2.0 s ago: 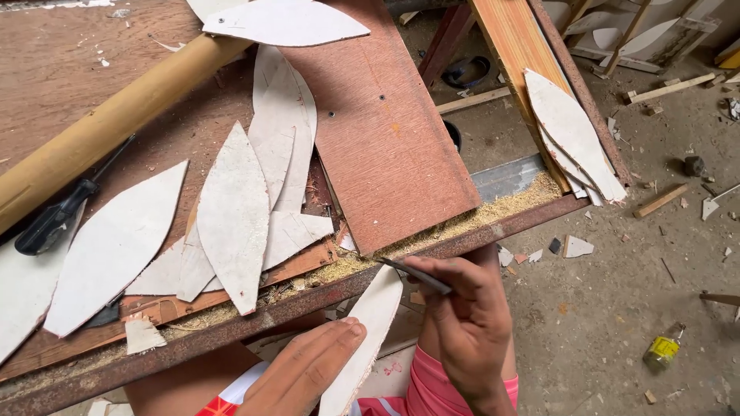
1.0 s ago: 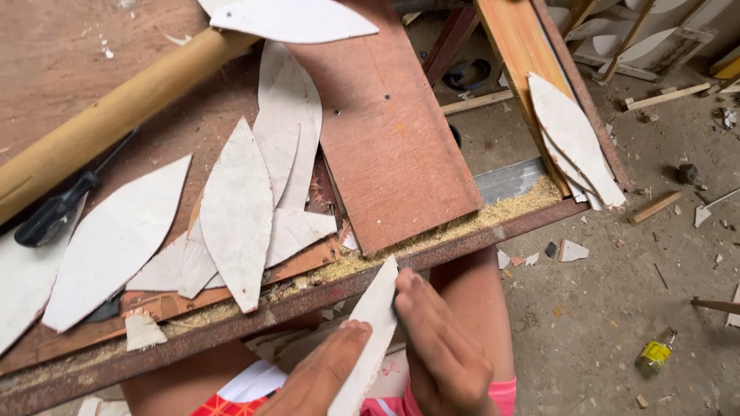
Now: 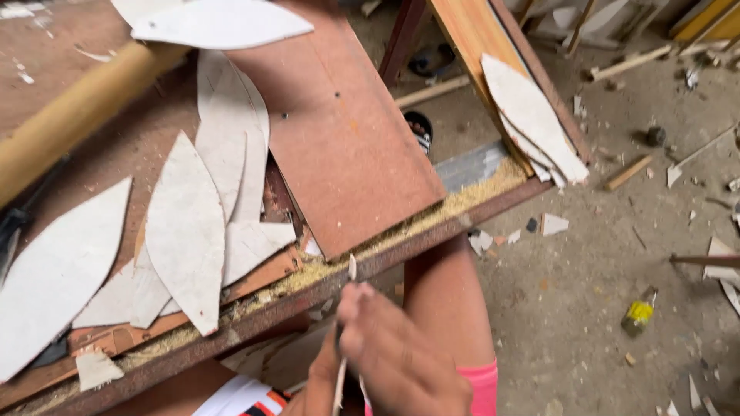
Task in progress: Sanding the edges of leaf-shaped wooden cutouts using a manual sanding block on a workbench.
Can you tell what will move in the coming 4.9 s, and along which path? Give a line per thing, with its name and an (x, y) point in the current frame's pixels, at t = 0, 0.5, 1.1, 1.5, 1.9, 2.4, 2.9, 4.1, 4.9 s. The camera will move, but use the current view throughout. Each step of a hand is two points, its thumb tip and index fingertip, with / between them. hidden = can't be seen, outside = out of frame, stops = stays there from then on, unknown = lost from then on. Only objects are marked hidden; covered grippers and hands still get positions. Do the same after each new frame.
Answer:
white leaf-shaped wooden cutout: (345, 341) (331, 336) (341, 342) (338, 346) (338, 336) (329, 340) (339, 339) (356, 316) (356, 311)
folded black sandpaper: (339, 333) (347, 257) (343, 290) (335, 302) (328, 349) (335, 311) (341, 279) (363, 358) (362, 357)
left hand: (342, 354)/(336, 314) (340, 347)/(331, 307) (333, 394)/(341, 314) (343, 354)/(334, 310) (340, 342)/(336, 308) (337, 346)/(335, 309) (345, 347)/(336, 314) (354, 361)/(353, 322) (351, 360)/(350, 320)
right hand: (367, 397)/(338, 338) (370, 283)/(351, 253) (359, 345)/(342, 304) (377, 334)/(346, 296) (368, 393)/(338, 334) (375, 328)/(346, 285) (370, 309)/(348, 276) outside/(361, 385) outside/(365, 389)

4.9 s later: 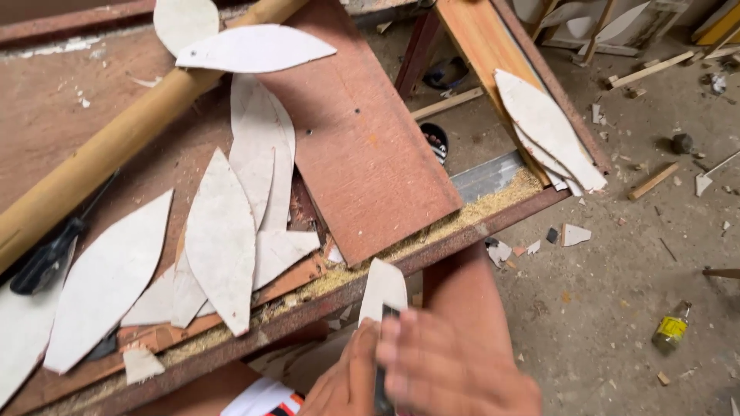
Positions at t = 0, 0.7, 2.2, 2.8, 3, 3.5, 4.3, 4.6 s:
white leaf-shaped wooden cutout: (377, 314) (389, 326) (363, 343) (371, 331) (361, 340) (338, 352) (340, 354) (345, 356)
folded black sandpaper: (385, 352) hidden hidden (375, 368) (370, 339) (362, 277) hidden hidden
left hand: (372, 360)/(371, 322) (362, 375)/(370, 317) outside/(351, 341) (352, 405)/(359, 335) outside/(342, 346) (321, 405)/(326, 350) (327, 364)/(328, 346) (314, 399)/(328, 347)
right hand: outside/(388, 382) (406, 291)/(397, 256) (407, 356)/(369, 326) outside/(359, 405) (402, 305)/(381, 281) (380, 285)/(362, 270) (417, 289)/(387, 272) (396, 310)/(375, 294)

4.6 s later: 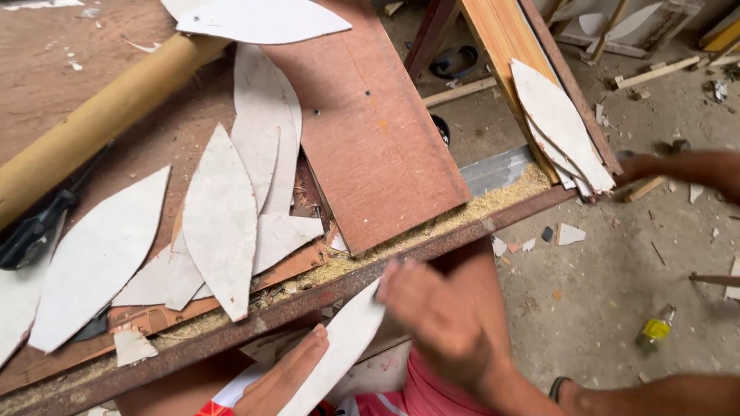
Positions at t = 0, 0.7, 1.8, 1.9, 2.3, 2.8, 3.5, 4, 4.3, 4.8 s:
white leaf-shaped wooden cutout: (342, 344) (323, 338) (350, 332) (353, 337) (355, 347) (361, 332) (185, 215) stops
folded black sandpaper: hidden hidden (433, 364) (433, 365) (437, 376) (458, 352) (488, 322) (587, 186) (595, 186) (619, 255)
leaf-shaped wooden cutout with peeling veneer: (558, 120) (558, 120) (558, 120) (558, 120) (558, 120) (558, 120) (558, 120) (566, 109) (570, 108) (612, 100)
left hand: (311, 388)/(326, 335) (329, 352)/(319, 330) (298, 382)/(290, 332) (293, 384)/(292, 334) (272, 386)/(298, 342) (267, 363)/(283, 376) (351, 355)/(349, 338) (351, 343)/(350, 332) (353, 345)/(352, 335) (370, 354)/(368, 336)
right hand: (404, 302)/(383, 285) (393, 313)/(364, 294) (426, 358)/(397, 288) (428, 358)/(399, 277) (431, 324)/(391, 300) (456, 295)/(428, 314) (490, 267)/(462, 276) (574, 158)/(603, 151) (584, 155)/(601, 156) (608, 198)/(579, 208)

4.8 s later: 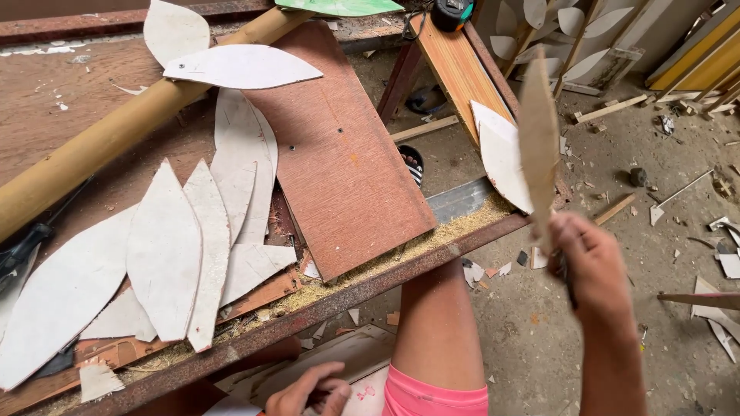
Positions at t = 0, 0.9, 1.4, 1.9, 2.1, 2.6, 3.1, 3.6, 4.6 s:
folded black sandpaper: (568, 277) (433, 308) (376, 301) hidden hidden hidden hidden hidden hidden
leaf-shaped wooden cutout with peeling veneer: (538, 144) (344, 339) (342, 347) (342, 339) (342, 340) (340, 342) (342, 343) (344, 345) (336, 366)
left hand: (346, 384)/(344, 365) (330, 369)/(343, 375) stops
right hand: (553, 226)/(531, 235) (424, 310)/(428, 264) (382, 287)/(358, 272) (348, 355)/(334, 338) (383, 287)/(359, 272) (362, 324)/(339, 318) (377, 301)/(349, 294) (384, 296)/(353, 284) (375, 328)/(352, 310)

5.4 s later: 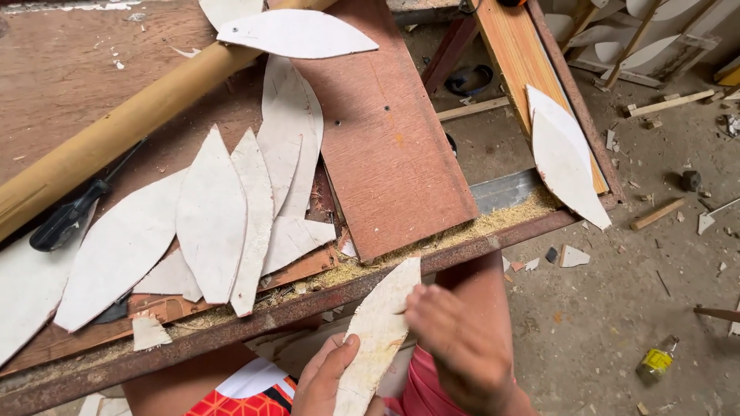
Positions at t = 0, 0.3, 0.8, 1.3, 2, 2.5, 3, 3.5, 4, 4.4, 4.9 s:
folded black sandpaper: hidden (452, 339) (446, 382) (446, 395) (479, 397) (461, 407) (453, 414) outside (459, 400) (469, 384) (459, 399)
leaf-shaped wooden cutout with peeling veneer: (377, 335) (386, 329) (393, 324) (405, 332) (433, 326) (412, 323) (407, 325) (402, 333) (407, 332) (407, 333) (393, 338)
thin strip of veneer: hidden hidden hidden (403, 353) (311, 307) (309, 243) stops
left hand: (357, 337)/(368, 338) (356, 337)/(367, 334) (399, 364)/(372, 326) (402, 361)/(401, 363) (305, 329)/(294, 310) (434, 379)/(430, 365) (414, 373)/(419, 379) (405, 377)/(406, 362) (410, 376)/(416, 370) (385, 378)/(393, 379) (416, 375)/(425, 362)
right hand: (442, 331)/(412, 308) (455, 333)/(436, 300) (415, 372)/(412, 373) (409, 385)/(414, 381) (469, 336)/(463, 355) (448, 357)/(437, 364) (437, 369)/(429, 371) (430, 375)/(421, 366) (432, 378)/(424, 368) (441, 366)/(433, 360) (425, 388)/(421, 376)

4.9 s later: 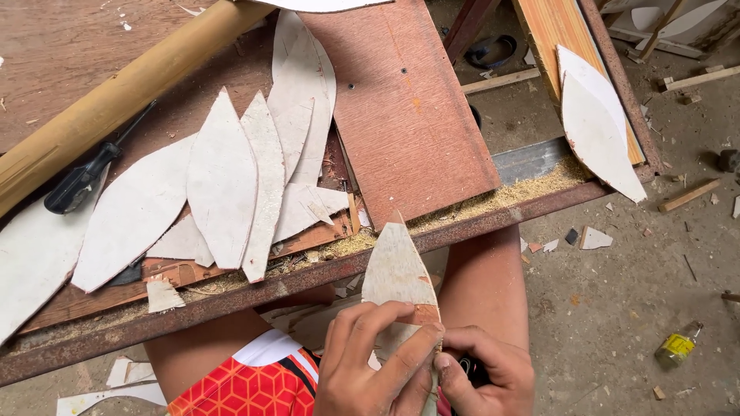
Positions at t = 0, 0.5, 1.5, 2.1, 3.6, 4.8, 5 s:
folded black sandpaper: (472, 370) (470, 380) (465, 381) (462, 368) (496, 343) (484, 347) (479, 348)
leaf-shaped wooden cutout with peeling veneer: (404, 306) (411, 308) (386, 318) (383, 317) (432, 319) (412, 322) (409, 323)
left hand: (427, 342)/(438, 330) (427, 345)/(435, 341) (406, 351)/(416, 353) (400, 354)/(414, 353) (365, 350)/(373, 350) (373, 327)/(365, 319) (367, 324)/(363, 320)
right hand: (437, 358)/(432, 346) (436, 363)/(429, 346) (428, 364)/(421, 352) (424, 355)/(420, 348) (468, 327)/(457, 326) (454, 333)/(444, 332) (451, 334)/(439, 330)

